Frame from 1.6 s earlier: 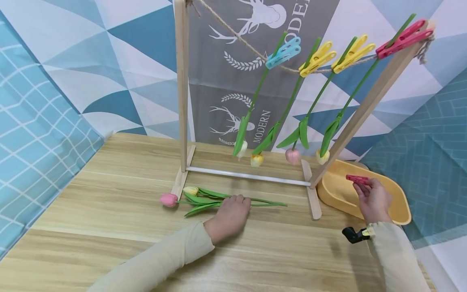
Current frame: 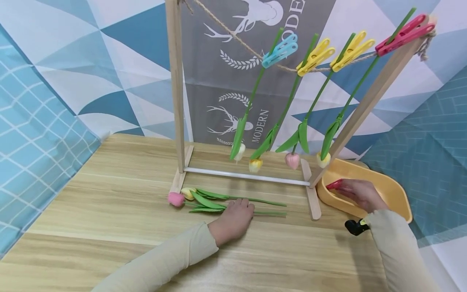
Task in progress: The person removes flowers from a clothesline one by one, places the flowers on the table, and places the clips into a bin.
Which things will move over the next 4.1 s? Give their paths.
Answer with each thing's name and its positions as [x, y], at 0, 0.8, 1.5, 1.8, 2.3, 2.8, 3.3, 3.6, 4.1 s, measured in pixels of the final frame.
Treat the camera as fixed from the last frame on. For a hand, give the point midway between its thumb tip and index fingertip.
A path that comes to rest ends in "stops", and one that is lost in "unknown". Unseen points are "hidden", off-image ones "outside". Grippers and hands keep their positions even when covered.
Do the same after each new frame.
left hand: [246, 217] [245, 219] [246, 216] [245, 215] [240, 206] [227, 182] [220, 157] [221, 143] [228, 120]
right hand: [335, 182] [336, 190] [336, 191] [338, 189] [333, 178] [321, 173] [300, 156] [291, 139] [283, 84]

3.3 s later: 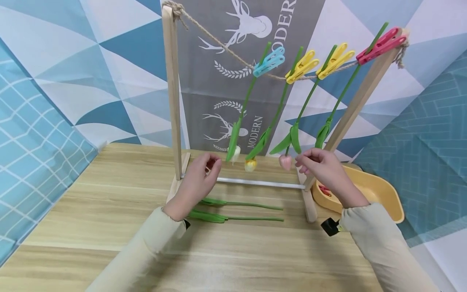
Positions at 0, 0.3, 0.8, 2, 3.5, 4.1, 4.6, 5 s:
white tulip: [242, 114] [242, 114] [242, 114] [248, 100] [254, 93] [252, 91] [242, 100] [239, 119]
blue clothespin: [269, 62] [269, 62] [269, 62] [267, 61] [269, 64] [270, 67] [285, 54] [289, 72]
left hand: [216, 162] [217, 149] [223, 127] [244, 102] [255, 98] [249, 100] [237, 111] [236, 128]
right hand: [294, 159] [284, 143] [273, 92] [276, 48] [273, 51] [275, 55] [292, 44] [298, 65]

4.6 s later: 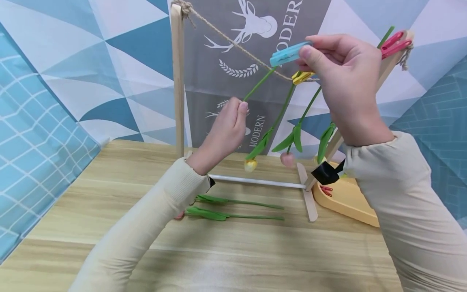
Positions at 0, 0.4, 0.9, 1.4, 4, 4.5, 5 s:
white tulip: [246, 99] [243, 118] [204, 159] [202, 174] [202, 219] stops
blue clothespin: [290, 54] [293, 72] [300, 106] [309, 136] [340, 180] [333, 179] [327, 180]
left hand: [242, 109] [240, 127] [239, 155] [236, 174] [232, 226] stops
right hand: [299, 44] [304, 65] [309, 102] [318, 135] [349, 178] [339, 177] [331, 178]

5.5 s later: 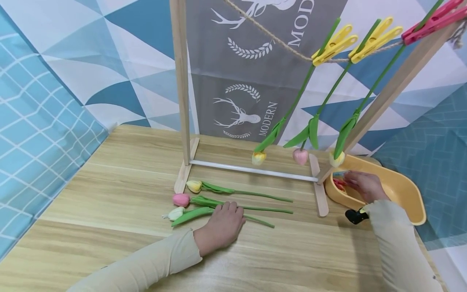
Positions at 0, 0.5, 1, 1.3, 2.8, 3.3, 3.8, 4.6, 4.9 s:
white tulip: [207, 211] [205, 212] [203, 211] [203, 210] [201, 206] [200, 208] [229, 240] stops
left hand: [237, 222] [230, 218] [229, 218] [230, 218] [231, 218] [233, 219] [236, 220] [234, 208] [232, 195]
right hand: [343, 173] [340, 177] [341, 180] [343, 179] [343, 178] [346, 174] [345, 167] [337, 169] [333, 169]

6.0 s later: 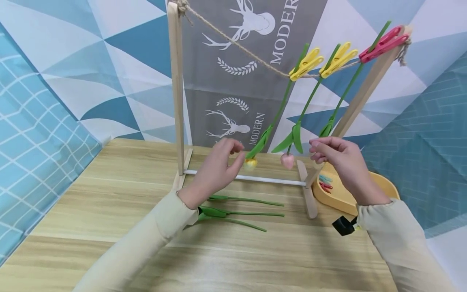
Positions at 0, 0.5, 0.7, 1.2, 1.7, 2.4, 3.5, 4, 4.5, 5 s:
yellow-orange tulip: [275, 121] [275, 121] [275, 121] [275, 121] [275, 121] [275, 121] [284, 109] [284, 108] [283, 107] [284, 104]
left hand: [239, 153] [253, 135] [256, 130] [267, 113] [269, 104] [279, 95] [288, 88] [292, 86] stops
right hand: [308, 144] [311, 119] [311, 111] [317, 81] [321, 62] [319, 52] [307, 51] [310, 47] [313, 47] [314, 50]

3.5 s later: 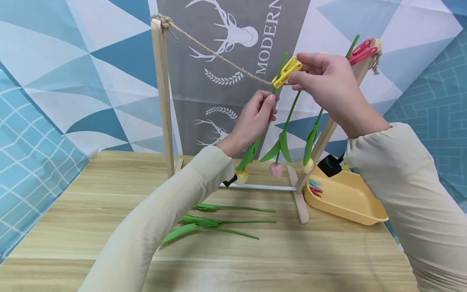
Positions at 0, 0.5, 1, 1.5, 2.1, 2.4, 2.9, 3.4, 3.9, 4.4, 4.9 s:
yellow-orange tulip: [269, 118] [269, 117] [268, 116] [268, 112] [272, 89] [275, 107] [219, 154] [211, 183] [206, 204] [206, 222] [208, 227]
yellow clothespin: [287, 72] [288, 71] [289, 72] [289, 73] [302, 66] [324, 62] [347, 96] [359, 135] [349, 162] [341, 176] [336, 187]
left hand: [273, 97] [276, 95] [277, 92] [276, 94] [271, 99] [270, 116] [261, 148] [246, 180] [241, 202] [239, 220] [243, 227]
right hand: [288, 63] [290, 59] [293, 59] [294, 62] [312, 55] [338, 52] [358, 91] [371, 135] [358, 161] [348, 177] [342, 185]

